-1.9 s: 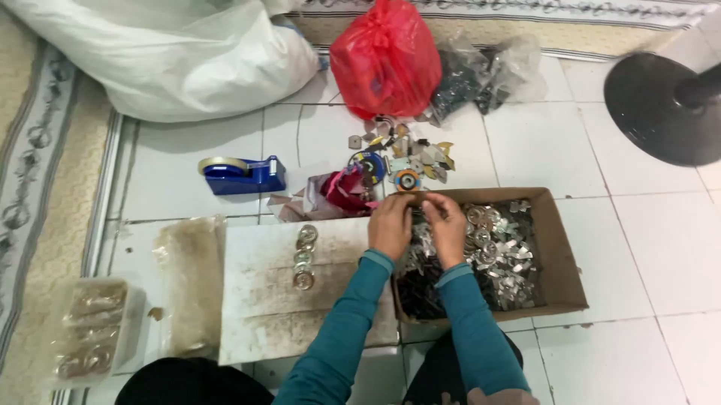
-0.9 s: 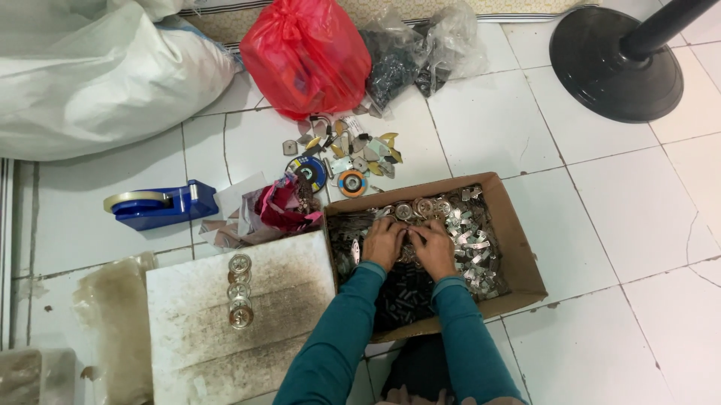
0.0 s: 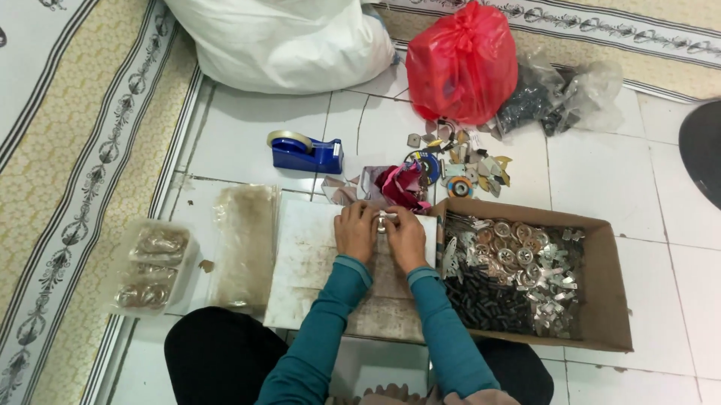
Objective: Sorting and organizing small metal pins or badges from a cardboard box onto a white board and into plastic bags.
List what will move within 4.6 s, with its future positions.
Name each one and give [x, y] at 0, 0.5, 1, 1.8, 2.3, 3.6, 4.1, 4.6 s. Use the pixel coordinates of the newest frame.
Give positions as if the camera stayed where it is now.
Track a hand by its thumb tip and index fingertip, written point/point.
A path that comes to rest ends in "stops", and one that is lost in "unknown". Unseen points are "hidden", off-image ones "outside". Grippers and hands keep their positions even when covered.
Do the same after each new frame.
silver metal ring buckle: hidden hidden [507, 256] [432, 241] [373, 240] stops
silver metal ring buckle: hidden hidden hidden hidden hidden [516, 251] [469, 237] [373, 245]
left hand: [377, 218]/[375, 212] [461, 224]/[465, 219] [493, 259]/[496, 251] [424, 237]/[424, 235] [370, 233]/[363, 232] [513, 254]/[505, 248] [468, 239]/[459, 238] [370, 245]/[363, 240]
right hand: [385, 222]/[386, 212] [479, 220]/[482, 216] [505, 262]/[509, 253] [435, 243]/[438, 235] [379, 235]/[381, 229] [518, 255]/[520, 254] [471, 238]/[473, 232] [374, 242]/[379, 238]

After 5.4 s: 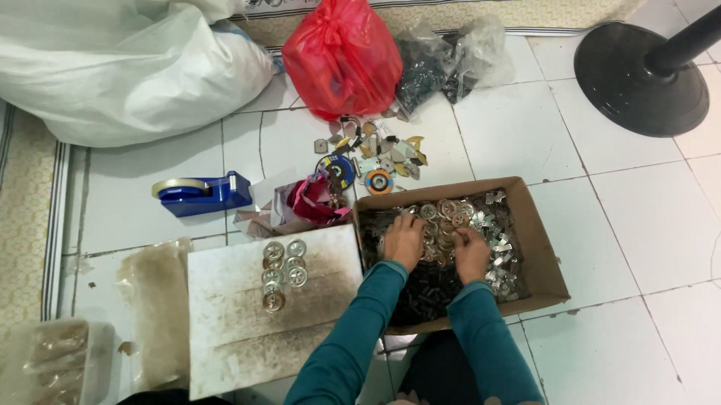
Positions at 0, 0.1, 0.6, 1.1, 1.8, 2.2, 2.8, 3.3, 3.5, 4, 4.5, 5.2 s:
silver metal ring buckle: hidden hidden [430, 223] [430, 227] [428, 223] [327, 271] [308, 285] [294, 295] stops
silver metal ring buckle: hidden hidden hidden hidden hidden hidden hidden hidden hidden [427, 244] [303, 306] [282, 304]
left hand: [423, 228]/[423, 224] [422, 228]/[420, 222] [418, 227]/[418, 214] [425, 225]/[427, 219] [424, 224]/[424, 220] [321, 276]/[320, 271] [298, 286]/[296, 276] [425, 246]/[424, 241] [422, 257]/[421, 244] [425, 243]/[425, 234] [302, 310]/[297, 302] [222, 339]/[223, 329]
right hand: [455, 232]/[460, 231] [446, 224]/[450, 221] [428, 228]/[438, 221] [435, 227]/[438, 223] [432, 227]/[436, 217] [332, 274]/[334, 262] [326, 265]/[327, 257] [436, 244]/[440, 236] [432, 247]/[437, 235] [428, 245]/[435, 240] [310, 303]/[317, 293] [282, 306]/[284, 300]

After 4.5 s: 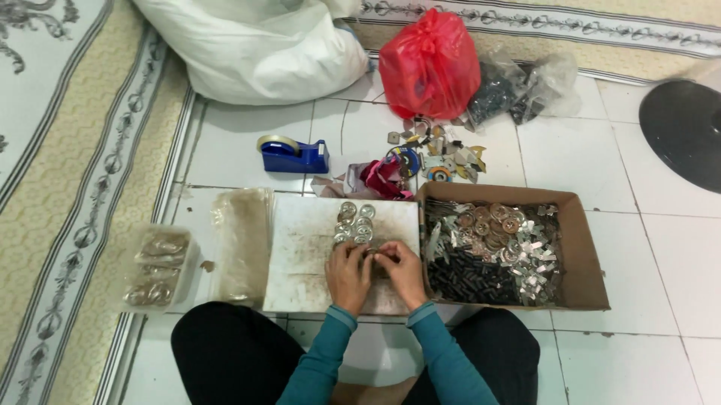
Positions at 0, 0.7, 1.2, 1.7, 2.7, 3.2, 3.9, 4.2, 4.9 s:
clear plastic bag: [242, 245] [242, 245] [242, 245] [238, 238] [270, 281] [314, 289] [285, 291] [260, 297] [294, 291]
silver metal ring buckle: [372, 252] [352, 250] [352, 261] [352, 261] [352, 261] [352, 261] [351, 257] hidden hidden
left hand: [370, 256]/[367, 249] [299, 265]/[301, 257] [226, 283]/[224, 288] [221, 280]/[227, 289] [300, 319]/[281, 293] [339, 352]/[349, 311] [246, 305]/[269, 275] [228, 310]/[250, 284] [284, 286]/[302, 262]
right hand: [373, 256]/[380, 249] [349, 253]/[351, 249] [242, 286]/[241, 283] [250, 291]/[244, 276] [285, 294]/[293, 297] [349, 323]/[356, 339] [332, 258]/[344, 246] [336, 260]/[345, 245] [296, 308]/[294, 309]

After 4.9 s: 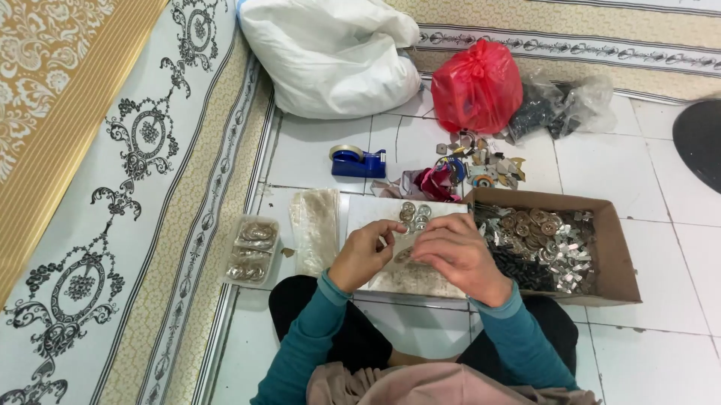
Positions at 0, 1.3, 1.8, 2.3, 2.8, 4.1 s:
clear plastic bag: [400, 250] [385, 251] [386, 251] [387, 252] [401, 251] [405, 242]
left hand: [388, 248]/[402, 230] [376, 244]/[384, 224] [378, 247]/[388, 229] [380, 247]/[390, 229] [385, 242]/[396, 224] [388, 231]/[395, 215]
right hand: [416, 255]/[414, 256] [418, 247]/[424, 231] [417, 247]/[422, 234] [421, 230]/[429, 220] [415, 227]/[412, 225] [430, 244]/[437, 238]

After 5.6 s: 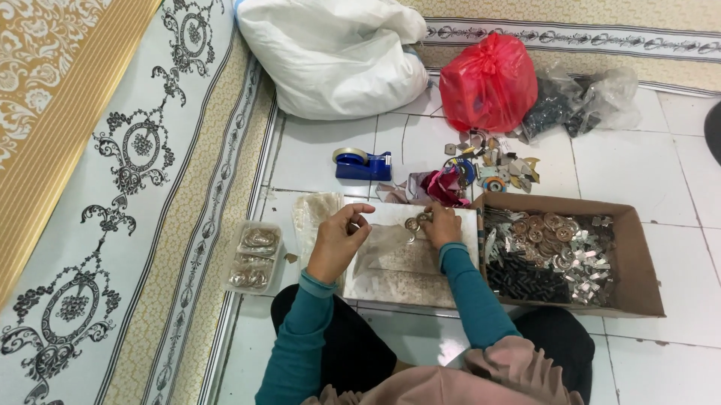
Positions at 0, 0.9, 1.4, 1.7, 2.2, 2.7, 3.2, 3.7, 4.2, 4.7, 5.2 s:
clear plastic bag: [383, 250] [384, 255] [394, 258] [391, 270] [377, 270] [372, 266] [372, 263] [373, 265] [372, 266] [370, 254] [394, 230]
silver metal ring buckle: [429, 214] [431, 218] [418, 247] hidden hidden hidden hidden hidden hidden hidden hidden
gold metal ring buckle: [412, 224] [412, 224] [412, 224] [412, 224] [412, 224] [412, 224] [405, 234] [393, 267] hidden hidden hidden
left hand: [367, 229]/[373, 211] [370, 234]/[377, 216] [385, 238]/[391, 220] [388, 244]/[397, 224] [369, 250]/[377, 231] [365, 253]/[372, 232] [363, 248]/[370, 228] [370, 245]/[376, 224] [372, 246]/[379, 226] [348, 242]/[354, 207] [409, 284]/[418, 269]
right hand: [424, 223]/[428, 213] [426, 223]/[435, 212] [420, 252]/[425, 243] [395, 255]/[398, 256] [372, 274]/[373, 270] [415, 218]/[417, 208] [406, 232]/[412, 222] [401, 256]/[408, 246] [385, 260]/[386, 255] [377, 252]/[379, 252] [389, 202]/[396, 154]

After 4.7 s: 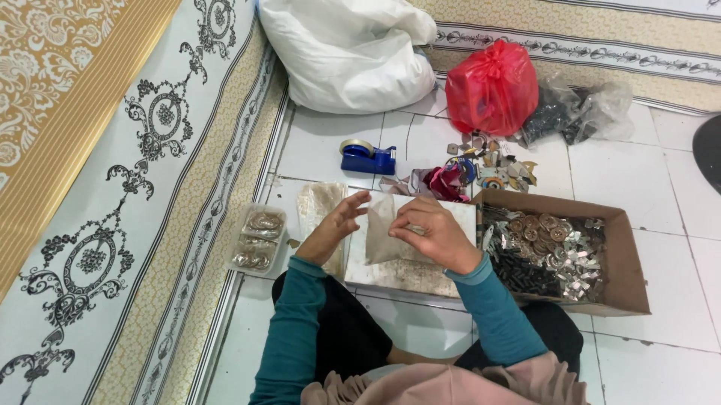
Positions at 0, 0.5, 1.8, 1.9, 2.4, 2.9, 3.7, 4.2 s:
clear plastic bag: [383, 231] [406, 210] [403, 225] [409, 225] [417, 208] [417, 218] [407, 230] [403, 242]
left hand: [362, 221]/[367, 191] [415, 265]/[424, 252] [401, 237]/[414, 251] [407, 244]/[415, 242] [410, 264]/[411, 251] [416, 264]/[421, 255] [387, 244]/[389, 245] [392, 287]/[393, 264]
right hand: [390, 229]/[392, 229] [406, 179]/[415, 135] [411, 225]/[405, 221] [418, 223]/[414, 221] [422, 224]/[418, 217] [420, 226]/[419, 215] [425, 259]/[414, 254] [431, 277]/[428, 269]

